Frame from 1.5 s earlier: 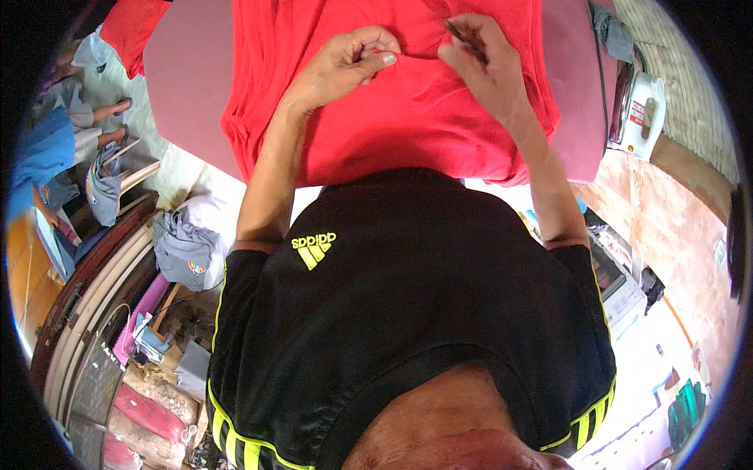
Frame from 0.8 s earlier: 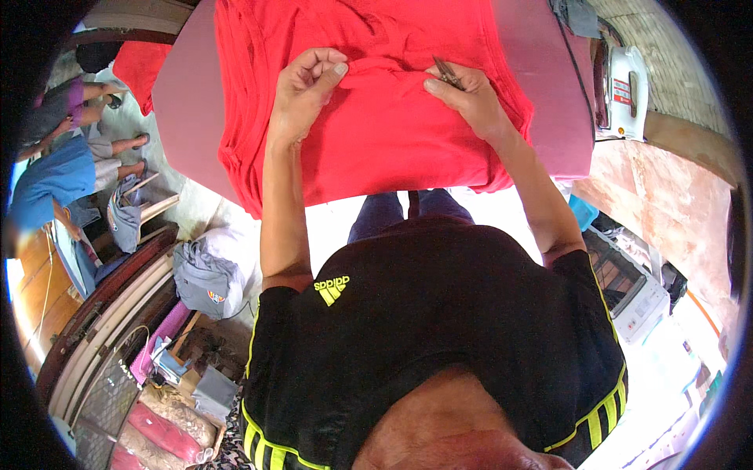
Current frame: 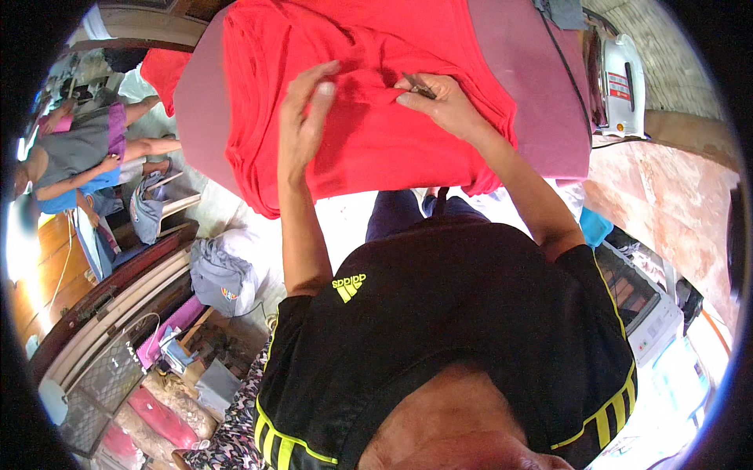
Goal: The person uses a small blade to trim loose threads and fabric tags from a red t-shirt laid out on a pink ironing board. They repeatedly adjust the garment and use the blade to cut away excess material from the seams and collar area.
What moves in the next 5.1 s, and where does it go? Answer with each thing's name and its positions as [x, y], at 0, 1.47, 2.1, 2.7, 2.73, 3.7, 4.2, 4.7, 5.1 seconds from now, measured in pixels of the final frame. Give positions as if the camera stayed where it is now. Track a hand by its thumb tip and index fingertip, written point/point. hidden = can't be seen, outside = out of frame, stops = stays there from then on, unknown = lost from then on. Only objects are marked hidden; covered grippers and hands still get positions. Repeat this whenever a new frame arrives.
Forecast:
red sleeveless t-shirt: [367, 103] [377, 92] [378, 101] [378, 107] [382, 109] [382, 109] [371, 111] [366, 106] [375, 118]
small dark metal thread snips: [420, 88] [407, 71] [410, 73] [428, 82] [432, 87] [519, 28] [442, 23] [406, 145] [434, 132]
left hand: [335, 92]/[336, 76] [386, 79]/[389, 71] [392, 84]/[397, 77] [369, 85]/[372, 69] [359, 87]/[362, 71] [414, 72]/[411, 50] [349, 53]/[341, 45] [228, 48]/[206, 40] [251, 139]/[238, 129]
right hand: [397, 98]/[393, 91] [421, 79]/[417, 75] [414, 81]/[410, 77] [407, 98]/[403, 83] [409, 103]/[405, 88] [507, 21]/[499, 21] [418, 30]/[416, 29] [406, 161]/[397, 141] [413, 151]/[409, 134]

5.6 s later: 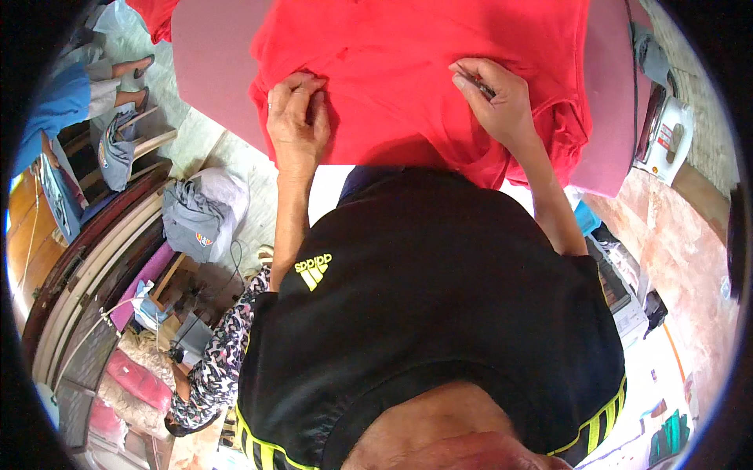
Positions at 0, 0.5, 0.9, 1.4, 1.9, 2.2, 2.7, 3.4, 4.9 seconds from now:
red sleeveless t-shirt: [418, 85] [431, 69] [429, 52] [438, 37] [443, 15] [454, 13] [498, 10] [511, 24] [434, 38]
small dark metal thread snips: [476, 83] [476, 153] [491, 148] [492, 164] outside outside [614, 23] [642, 28] outside
left hand: [319, 96]/[321, 84] [409, 130]/[411, 120] [547, 439]/[566, 418] [408, 205]/[403, 146] outside outside outside outside outside
right hand: [458, 79]/[457, 66] [472, 154]/[465, 142] [479, 152]/[473, 137] [481, 169]/[476, 156] outside outside [590, 1]/outside [621, 2]/outside outside

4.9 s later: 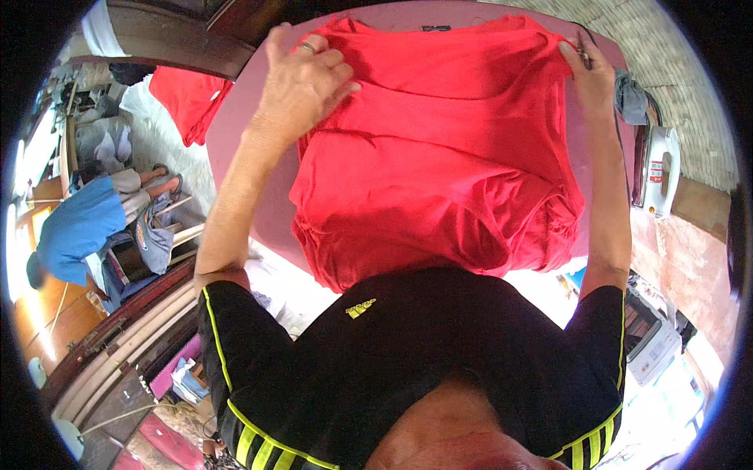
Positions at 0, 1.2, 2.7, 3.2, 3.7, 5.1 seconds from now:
red sleeveless t-shirt: [435, 147] [423, 204] [417, 213] [417, 206] [425, 199] [398, 175]
small dark metal thread snips: [584, 53] [367, 179] [351, 213] [360, 194] [351, 196] [332, 179]
left hand: [353, 85]/[348, 74] [344, 211]/[337, 209] [337, 223]/[333, 229] [350, 224]/[323, 223] [333, 217]/[325, 211] [308, 200]/[305, 196]
right hand: [565, 47]/[567, 42] [354, 190]/[348, 177] [361, 214]/[347, 209] [360, 193]/[345, 190] [350, 195]/[337, 192] [335, 178]/[332, 173]

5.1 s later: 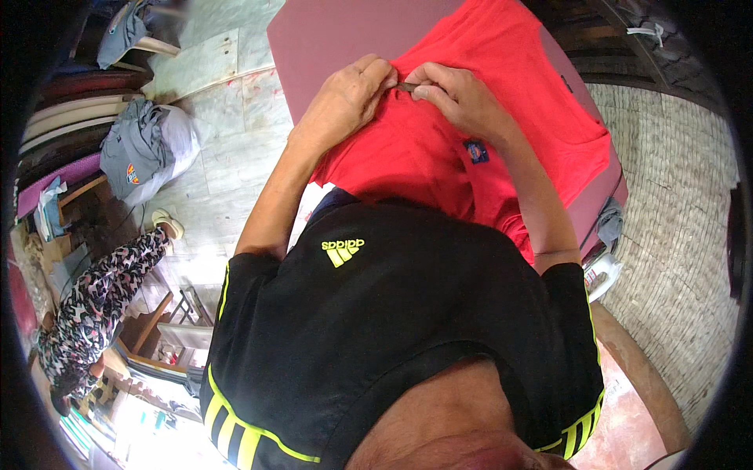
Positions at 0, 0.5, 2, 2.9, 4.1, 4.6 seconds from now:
red sleeveless t-shirt: [476, 135] [474, 139] [474, 138] [474, 138] [473, 132] [485, 121]
small dark metal thread snips: [412, 88] [433, 95] [425, 105] [422, 106] [391, 113] [411, 117]
left hand: [386, 83]/[388, 77] [360, 84]/[357, 80] [377, 112]/[374, 97] [379, 110]/[381, 104] [368, 111]/[363, 113] [370, 110]/[373, 89]
right hand: [420, 90]/[414, 83] [415, 106]/[417, 84] [417, 108]/[418, 95] [415, 110]/[416, 95] [396, 125]/[395, 107] [409, 121]/[406, 104]

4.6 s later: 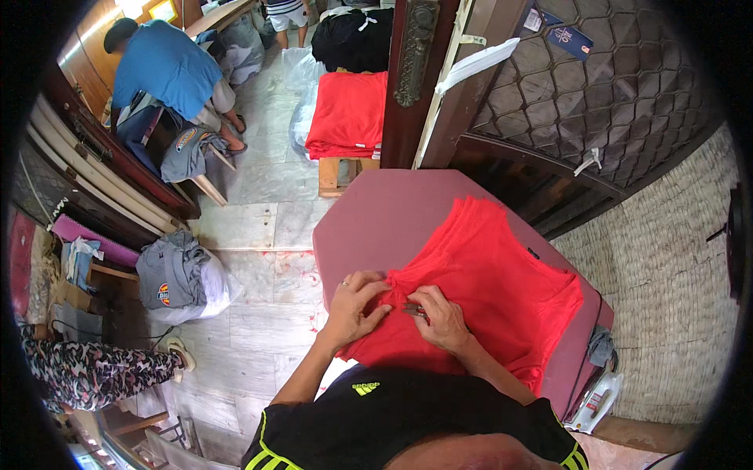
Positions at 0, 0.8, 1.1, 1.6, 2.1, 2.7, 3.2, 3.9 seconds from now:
red sleeveless t-shirt: [471, 305] [462, 314] [466, 314] [463, 308] [456, 311] [451, 310] [448, 309] [457, 312]
small dark metal thread snips: [415, 310] [433, 305] [428, 279] [416, 267] [416, 265] [406, 277] [389, 278] [409, 274]
left hand: [385, 306]/[387, 290] [369, 279]/[367, 268] [397, 294]/[389, 268] [402, 288]/[395, 262] [365, 281]/[362, 279] [374, 278]/[373, 275] [376, 277]/[373, 275] [385, 295]/[386, 286]
right hand: [415, 313]/[412, 300] [426, 305]/[425, 296] [420, 281]/[419, 262] [412, 271]/[416, 262] [406, 271]/[412, 262] [402, 279]/[401, 268] [388, 279]/[393, 271] [412, 278]/[408, 271]

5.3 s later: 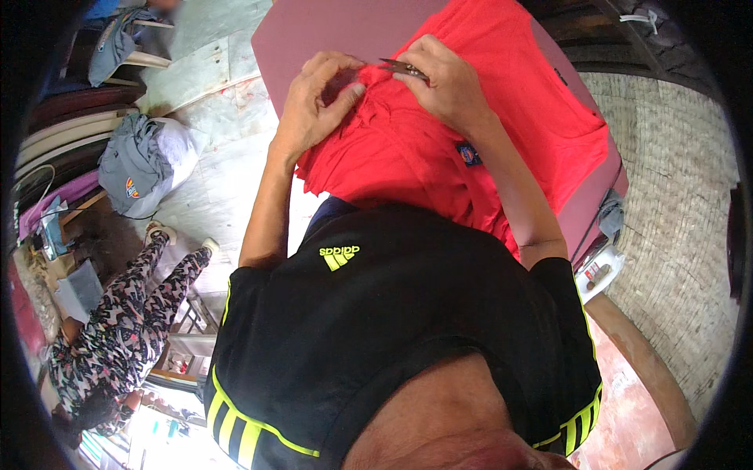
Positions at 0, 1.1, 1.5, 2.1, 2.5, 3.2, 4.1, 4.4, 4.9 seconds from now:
red sleeveless t-shirt: [465, 135] [476, 157] [488, 164] [472, 153] [475, 176] [494, 175] [485, 175] stops
small dark metal thread snips: [405, 69] [446, 121] [461, 132] [495, 87] [464, 118] [496, 100] [490, 116] [479, 118] [470, 112]
left hand: [356, 78]/[359, 73] [379, 95]/[395, 85] [420, 112]/[418, 100] [411, 58]/[408, 49] [423, 117]/[424, 101] [437, 96]/[434, 103] [443, 110]/[440, 103] [448, 103]/[443, 98] [447, 99]/[447, 98]
right hand: [403, 74]/[404, 61] [460, 116]/[451, 106] [473, 129]/[463, 118] [465, 79]/[468, 62] [439, 122]/[451, 97] [474, 94]/[476, 83] [473, 110]/[473, 105] [473, 125]/[483, 111] [465, 117]/[477, 104]

